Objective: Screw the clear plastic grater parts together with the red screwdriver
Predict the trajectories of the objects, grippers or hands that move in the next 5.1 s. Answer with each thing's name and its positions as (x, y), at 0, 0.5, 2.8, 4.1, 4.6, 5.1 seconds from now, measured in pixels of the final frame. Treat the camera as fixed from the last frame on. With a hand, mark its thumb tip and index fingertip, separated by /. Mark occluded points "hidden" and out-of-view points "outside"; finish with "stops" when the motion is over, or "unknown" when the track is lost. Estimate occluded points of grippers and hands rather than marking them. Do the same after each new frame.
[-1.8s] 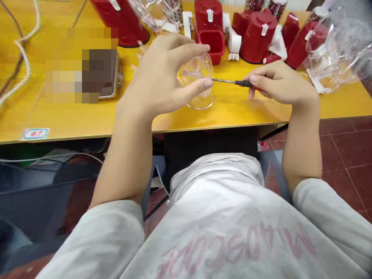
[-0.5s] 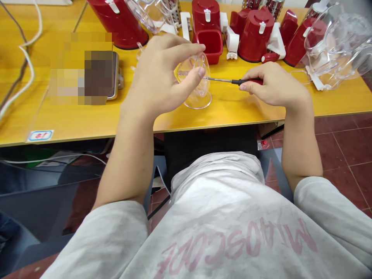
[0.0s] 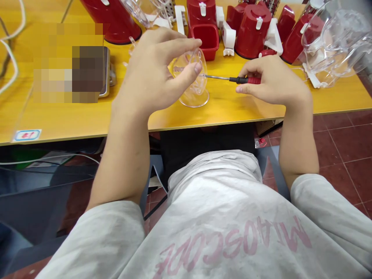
clear plastic grater housing: (186, 74) (186, 74) (175, 71) stops
red and black screwdriver: (235, 80) (237, 79) (245, 79) (255, 78) (240, 92) (236, 95)
left hand: (196, 66)/(205, 46) (195, 69)/(204, 44) (105, 20)/(84, 51) (188, 106)/(151, 55) (193, 111)/(162, 61) (187, 108)/(164, 62)
right hand: (229, 95)/(232, 88) (232, 88)/(236, 88) (247, 87)/(245, 79) (269, 77)/(262, 87) (251, 91)/(245, 90) (244, 103)/(245, 93)

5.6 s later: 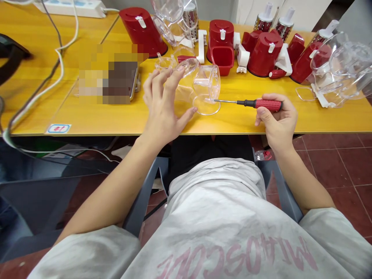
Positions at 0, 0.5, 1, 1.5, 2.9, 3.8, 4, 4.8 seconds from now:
clear plastic grater housing: (192, 84) (193, 83) (189, 84) (189, 82) (192, 90) (190, 93) (189, 94) (191, 89)
left hand: (201, 115)/(182, 73) (201, 115)/(185, 78) (190, 98)/(154, 60) (185, 100)/(169, 77) (187, 105)/(173, 79) (187, 106)/(170, 80) (185, 105)/(170, 81) (184, 103)/(170, 78)
right hand: (256, 107)/(260, 99) (257, 105)/(260, 99) (256, 105)/(258, 101) (258, 103)/(261, 100) (257, 105)/(261, 104) (258, 110)/(259, 108) (258, 110)/(258, 107) (254, 105)/(250, 109)

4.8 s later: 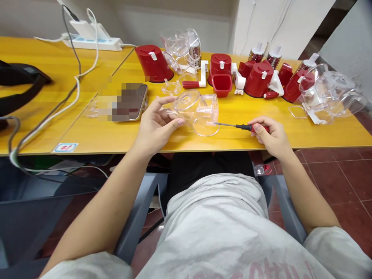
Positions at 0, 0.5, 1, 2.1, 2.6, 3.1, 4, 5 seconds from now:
left hand: (187, 123)/(175, 101) (189, 124)/(174, 102) (184, 127)/(172, 101) (185, 127)/(169, 101) (185, 130)/(172, 101) stops
right hand: (251, 124)/(247, 126) (252, 127)/(249, 125) (253, 128)/(249, 125) (251, 133)/(258, 130) (255, 125)/(260, 117) (256, 121)/(255, 119) (256, 124)/(261, 114) (257, 122)/(256, 117)

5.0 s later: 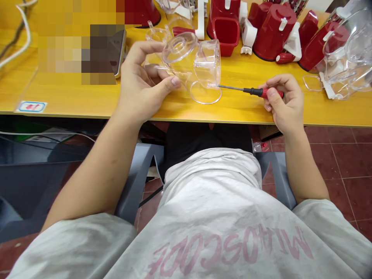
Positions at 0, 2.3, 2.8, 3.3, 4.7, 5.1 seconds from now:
right hand: (266, 90)/(265, 85) (261, 98)/(273, 81) (264, 94)/(269, 81) (277, 79)/(270, 85) (261, 93)/(275, 73) (267, 80)/(268, 83)

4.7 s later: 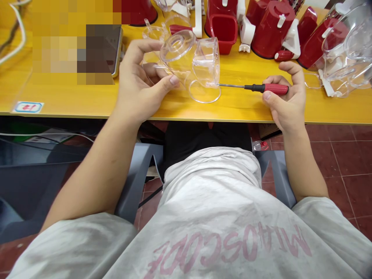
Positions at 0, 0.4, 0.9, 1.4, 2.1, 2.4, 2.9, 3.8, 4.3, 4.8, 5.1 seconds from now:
red and black screwdriver: (254, 88) (251, 88) (252, 89) (252, 89) (252, 90) (251, 91) (249, 90) (254, 89) (260, 85) (282, 8) (257, 28)
right hand: (260, 91)/(274, 71) (266, 78)/(266, 81) (265, 79)/(267, 82) (261, 90)/(266, 84) (265, 86)/(264, 83) (261, 88)/(265, 81) (262, 84)/(262, 84) (259, 96)/(270, 76) (267, 89)/(276, 75) (223, 58)/(234, 11) (259, 21)/(266, 34)

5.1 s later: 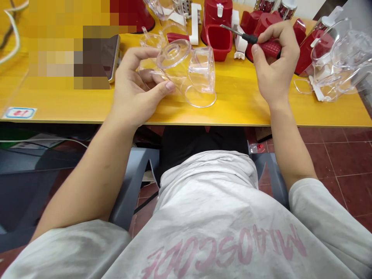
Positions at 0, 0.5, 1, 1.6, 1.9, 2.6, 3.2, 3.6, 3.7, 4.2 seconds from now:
clear plastic grater housing: (182, 71) (183, 71) (183, 72) (182, 68) (182, 66) (169, 68) stops
red and black screwdriver: (250, 39) (245, 41) (277, 63) (265, 73) (263, 70) (255, 92) (226, 91) (230, 86) (229, 85) (226, 86)
right hand: (252, 33)/(259, 44) (245, 45)/(258, 58) (287, 39)/(289, 53) (269, 65)/(269, 68) (269, 76)/(265, 67) (252, 95)/(263, 94) (225, 90)/(236, 96) (228, 84)/(234, 93) (228, 82)/(235, 94) (227, 96)/(231, 95)

